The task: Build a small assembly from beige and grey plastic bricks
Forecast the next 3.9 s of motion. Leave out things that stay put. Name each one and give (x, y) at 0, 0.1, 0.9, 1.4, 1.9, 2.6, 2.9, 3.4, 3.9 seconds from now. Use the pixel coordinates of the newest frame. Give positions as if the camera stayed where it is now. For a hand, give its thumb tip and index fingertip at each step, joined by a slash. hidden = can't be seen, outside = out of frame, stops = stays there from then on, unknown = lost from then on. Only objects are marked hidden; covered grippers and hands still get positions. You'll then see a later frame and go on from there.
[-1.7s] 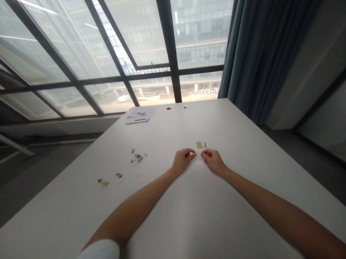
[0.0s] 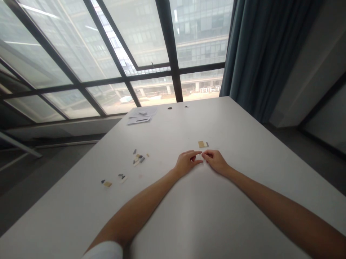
left hand: (203, 161)/(201, 153) (202, 159)/(200, 152) (198, 155)/(200, 153) (201, 158)/(200, 156) (200, 161)/(202, 151) (201, 158)/(199, 151) (201, 158)/(200, 152) stops
right hand: (202, 155)/(202, 159) (202, 156)/(202, 159) (204, 152)/(205, 155) (205, 152)/(204, 155) (204, 153)/(205, 157) (203, 156)/(200, 150) (203, 158)/(200, 151) (202, 158)/(201, 153) (204, 157)/(206, 156)

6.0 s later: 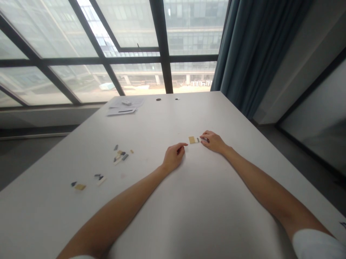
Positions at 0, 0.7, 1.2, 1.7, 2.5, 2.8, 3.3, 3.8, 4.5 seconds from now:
left hand: (183, 148)/(187, 146) (183, 148)/(187, 147) (183, 149)/(187, 147) (186, 154)/(191, 153) (189, 159)/(195, 159) (189, 160)/(195, 159) (170, 138)/(176, 137) (121, 140)/(119, 139) (118, 152)/(110, 148)
right hand: (202, 141)/(200, 139) (202, 141)/(200, 139) (202, 141)/(200, 139) (214, 131)/(210, 132) (212, 136)/(209, 136) stops

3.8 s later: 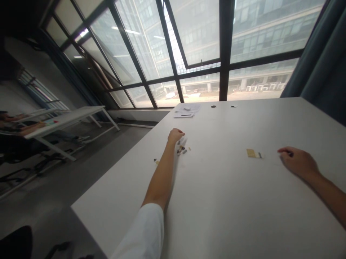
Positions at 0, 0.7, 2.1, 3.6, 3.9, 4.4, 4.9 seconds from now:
grey plastic brick: (178, 142) hidden (247, 160) (249, 162) (249, 162) (249, 161) (247, 159)
left hand: (184, 135)/(182, 134) (180, 144)/(175, 139) (245, 162)/(245, 162) (249, 166)/(250, 159) (249, 166)/(249, 159) (247, 164)/(251, 158) (245, 163)/(248, 156)
right hand: (283, 154)/(279, 153) (283, 153)/(278, 153) (256, 158)/(254, 158) (250, 164)/(249, 167) (249, 164)/(250, 168) (250, 164)/(250, 167) (249, 163)/(246, 156)

